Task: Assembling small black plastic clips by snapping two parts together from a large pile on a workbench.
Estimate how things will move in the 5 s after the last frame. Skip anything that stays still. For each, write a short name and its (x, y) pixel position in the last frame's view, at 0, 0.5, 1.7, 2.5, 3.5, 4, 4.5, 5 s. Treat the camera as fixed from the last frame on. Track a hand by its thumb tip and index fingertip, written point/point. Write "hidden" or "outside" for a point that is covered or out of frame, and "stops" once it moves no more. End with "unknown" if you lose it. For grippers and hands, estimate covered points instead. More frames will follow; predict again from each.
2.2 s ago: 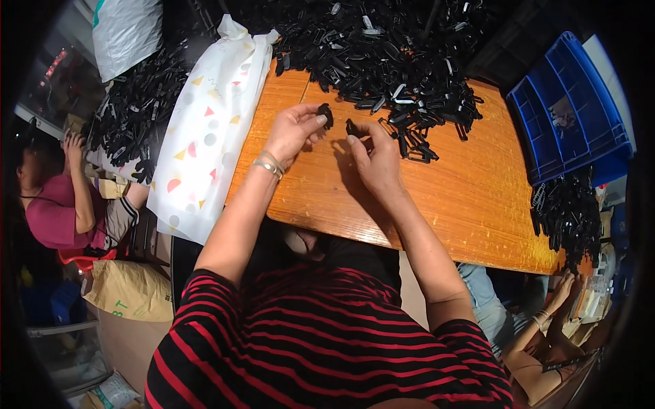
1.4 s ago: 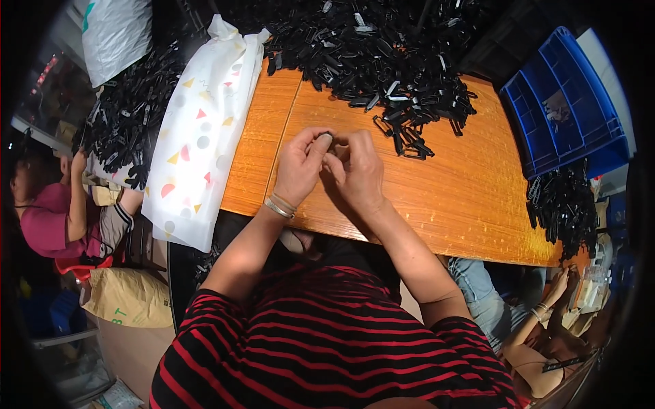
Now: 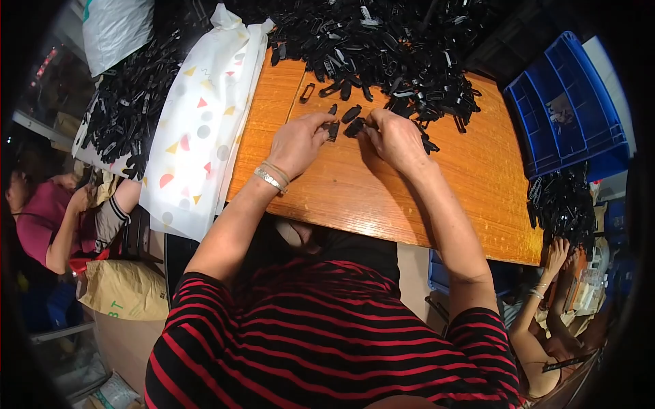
black plastic clip body: (333, 130) (333, 139) (340, 136) (338, 160) hidden hidden hidden hidden
black plastic clip frame: hidden (360, 161) (353, 143) (340, 165) hidden hidden hidden hidden
black plastic clip body: (354, 128) (361, 130) (361, 130) (361, 130) (363, 134) (356, 135) (337, 160) hidden
black plastic clip frame: hidden hidden hidden (385, 141) (377, 141) (369, 144) (341, 166) hidden
left hand: (326, 133)/(330, 120) (329, 143)/(328, 134) (339, 146)/(341, 131) (337, 141)/(346, 155) (361, 137)/(362, 132) (353, 141)/(355, 128) (330, 146)/(343, 148) (221, 229)/(223, 229)
right hand: (369, 130)/(374, 125) (362, 166)/(365, 153) (352, 149)/(357, 138) (323, 171)/(339, 152) (367, 148)/(371, 137) (362, 148)/(366, 131) (331, 173)/(340, 145) (321, 191)/(320, 171)

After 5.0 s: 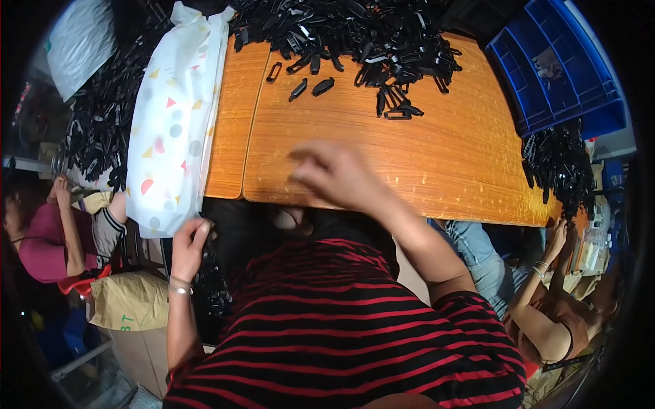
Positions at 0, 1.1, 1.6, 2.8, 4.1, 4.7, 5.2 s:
black plastic clip body: (323, 87) (338, 99) (347, 102) hidden hidden hidden hidden
black plastic clip frame: (397, 115) (358, 131) (358, 108) hidden hidden hidden hidden
black plastic clip body: (298, 89) (298, 89) (298, 89) hidden (347, 107) (339, 104) (329, 131)
black plastic clip frame: (274, 72) (274, 72) (274, 72) hidden (373, 124) (350, 112) (330, 135)
left hand: (210, 223)/(213, 224) (333, 101)/(331, 93) (346, 109)/(347, 96) (284, 58)/(289, 56) (339, 113)/(337, 106) (337, 112)/(338, 99) (325, 110)/(339, 124)
right hand: (303, 171)/(299, 151) (361, 136)/(363, 125) (357, 115)/(360, 103) (303, 99)/(300, 83) (375, 135)/(377, 120) (349, 121)/(352, 108) (321, 143)/(333, 115)

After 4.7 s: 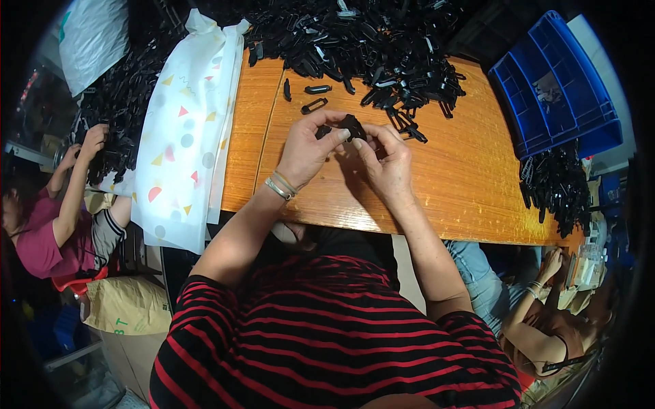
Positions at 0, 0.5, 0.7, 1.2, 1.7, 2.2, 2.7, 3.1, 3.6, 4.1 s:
black plastic clip body: (348, 125) (338, 151) (320, 151) (275, 166) hidden hidden hidden hidden hidden hidden
black plastic clip frame: (359, 133) (340, 154) (322, 155) (273, 169) hidden hidden hidden hidden hidden hidden
black plastic clip body: hidden hidden hidden hidden (307, 126) (301, 133) (297, 125) (294, 131) (324, 134) (315, 140)
black plastic clip frame: hidden hidden hidden hidden (313, 145) (317, 137) (327, 156) (332, 155) (333, 137) (332, 138)
left hand: (346, 133)/(348, 120) (336, 130)/(348, 144) (317, 127)/(329, 145) (273, 133)/(279, 147) (301, 133)/(299, 125) (290, 130)/(297, 120) (305, 128)/(294, 118) (292, 132)/(289, 123) (317, 141)/(318, 137) (312, 142)/(316, 132)
right hand: (357, 141)/(360, 129) (329, 162)/(342, 135) (312, 166)/(324, 145) (312, 77)/(315, 53) (350, 107)/(344, 95) (319, 154)/(315, 147) (331, 158)/(332, 151) (336, 162)/(336, 150) (326, 145)/(330, 140) (331, 148)/(335, 137)

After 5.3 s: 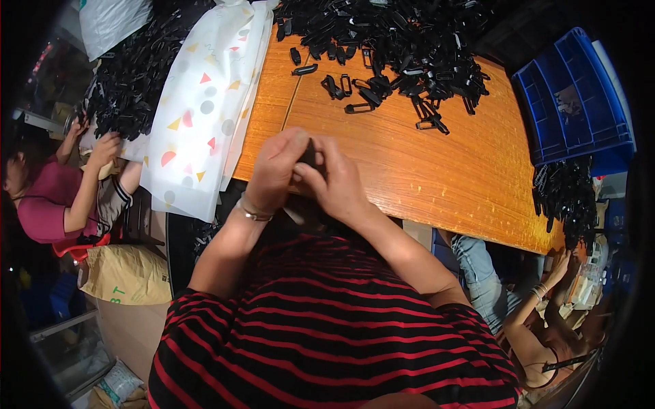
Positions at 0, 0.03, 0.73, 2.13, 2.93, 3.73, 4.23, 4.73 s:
black plastic clip frame: (359, 107) (359, 107) hidden (378, 122) (344, 151) hidden hidden hidden
black plastic clip body: hidden hidden hidden (368, 115) (340, 146) hidden hidden hidden
black plastic clip body: (304, 70) (304, 70) (304, 70) (304, 70) (304, 70) (321, 86) hidden hidden
black plastic clip frame: (346, 85) (346, 85) (346, 85) (346, 85) (346, 85) (339, 94) (337, 118) (341, 112)
left hand: (304, 133)/(319, 149) (294, 138)/(309, 154) (269, 209)/(268, 204) (361, 121)/(367, 110) (338, 121)/(350, 143) (310, 86)/(310, 78) (306, 56)/(292, 59) (309, 66)/(307, 64)
right hand: (298, 169)/(310, 140) (289, 173)/(301, 145) (354, 115)/(355, 106) (374, 130)/(380, 121) (330, 154)/(345, 130) (344, 93)/(345, 84) (330, 91)/(335, 87) (338, 99)/(346, 91)

